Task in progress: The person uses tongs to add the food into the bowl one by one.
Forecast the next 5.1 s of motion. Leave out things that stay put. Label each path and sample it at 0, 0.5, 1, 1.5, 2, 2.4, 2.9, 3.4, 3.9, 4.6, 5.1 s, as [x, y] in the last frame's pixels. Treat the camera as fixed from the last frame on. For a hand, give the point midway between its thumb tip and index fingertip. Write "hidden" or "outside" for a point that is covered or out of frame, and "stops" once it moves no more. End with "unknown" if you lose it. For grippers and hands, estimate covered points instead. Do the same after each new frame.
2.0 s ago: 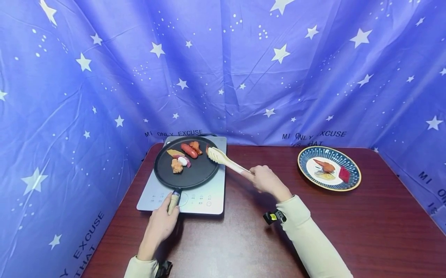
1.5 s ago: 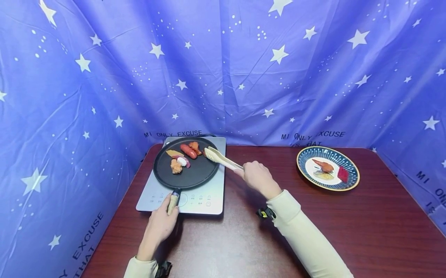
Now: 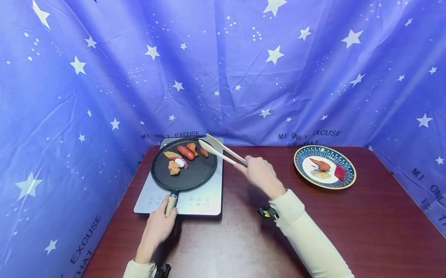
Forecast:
cream kitchen tongs: [232, 158] [276, 159] [310, 166] [323, 169] [337, 175] [343, 178] [344, 179] [343, 178] [342, 177] [340, 178] [343, 180]
orange-brown chicken drumstick: [322, 165] [322, 165] [322, 165] [322, 165] [322, 165] [322, 165] [326, 163] [326, 161] [323, 159] [314, 156] [316, 155]
right hand: [248, 168] [291, 171] [327, 180] [342, 180] [353, 186] [362, 188] [364, 190] [359, 192] [358, 192] [350, 191] [352, 191]

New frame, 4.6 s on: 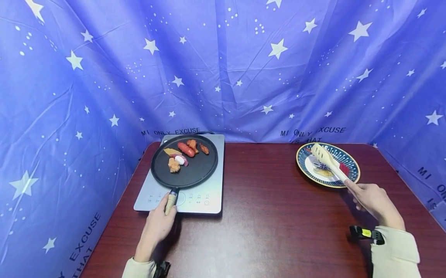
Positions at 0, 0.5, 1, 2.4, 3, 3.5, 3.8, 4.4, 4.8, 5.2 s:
cream kitchen tongs: [344, 177] [347, 179] [346, 179] [340, 180] [319, 178] [299, 172] [283, 167] [247, 166] [233, 168] [226, 170]
orange-brown chicken drumstick: [317, 154] [319, 153] [318, 152] [313, 153] [291, 149] [270, 145] [254, 144] [216, 147] [203, 152] [196, 157]
right hand: [354, 190] [356, 191] [356, 191] [349, 191] [328, 186] [307, 181] [293, 178] [258, 176] [246, 179] [239, 181]

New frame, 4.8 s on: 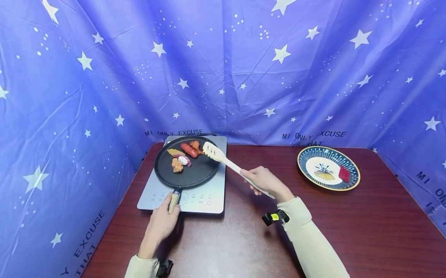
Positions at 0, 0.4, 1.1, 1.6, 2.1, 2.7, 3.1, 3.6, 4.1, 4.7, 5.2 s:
cream kitchen tongs: [236, 168] [229, 171] [221, 170] [220, 169] [218, 167] [223, 163] [246, 158] [293, 159] [338, 166] [352, 179] [361, 181]
orange-brown chicken drumstick: [206, 153] [200, 157] [203, 160] [200, 159] stops
right hand: [248, 179] [241, 181] [240, 182] [237, 179] [235, 177] [241, 175] [265, 171] [314, 173] [363, 176] [380, 188] [392, 191]

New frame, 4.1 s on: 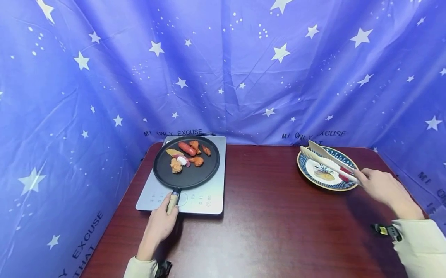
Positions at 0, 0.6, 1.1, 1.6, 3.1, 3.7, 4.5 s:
cream kitchen tongs: [338, 166] [352, 179] [361, 181] [371, 188] [353, 184] [350, 186] [348, 185]
right hand: [363, 177] [381, 188] [393, 191] [404, 196] [382, 196] [372, 197] [368, 201]

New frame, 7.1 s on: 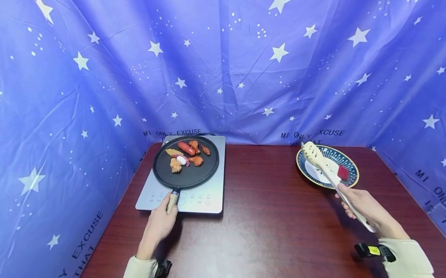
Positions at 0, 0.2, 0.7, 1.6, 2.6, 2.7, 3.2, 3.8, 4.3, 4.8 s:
cream kitchen tongs: [337, 184] [330, 182] [308, 179] [262, 178] [232, 179] [230, 179] [224, 181] [218, 180] [214, 179] [209, 178]
oyster with yellow topping: [307, 151] [299, 149] [277, 150] [230, 156] [199, 163] [198, 165] [192, 170] [188, 170] [187, 170] [184, 169]
right hand: [344, 193] [338, 193] [317, 190] [272, 188] [244, 188] [243, 189] [237, 192] [233, 189] [229, 188] [225, 187]

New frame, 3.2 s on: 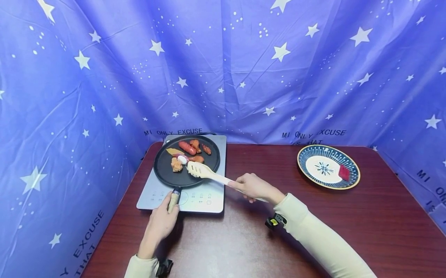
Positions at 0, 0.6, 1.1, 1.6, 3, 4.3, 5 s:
cream kitchen tongs: [225, 181] [219, 179] [215, 178] [211, 177] [204, 174] [269, 165] [313, 165]
oyster with yellow topping: [193, 169] [189, 170] [188, 169] [185, 169] [178, 167] stops
golden fried chicken piece: [176, 164] [176, 164] [175, 164] [172, 163] [167, 162] stops
right hand: [238, 191] [234, 188] [230, 188] [226, 187] [220, 182] [284, 177] [330, 181]

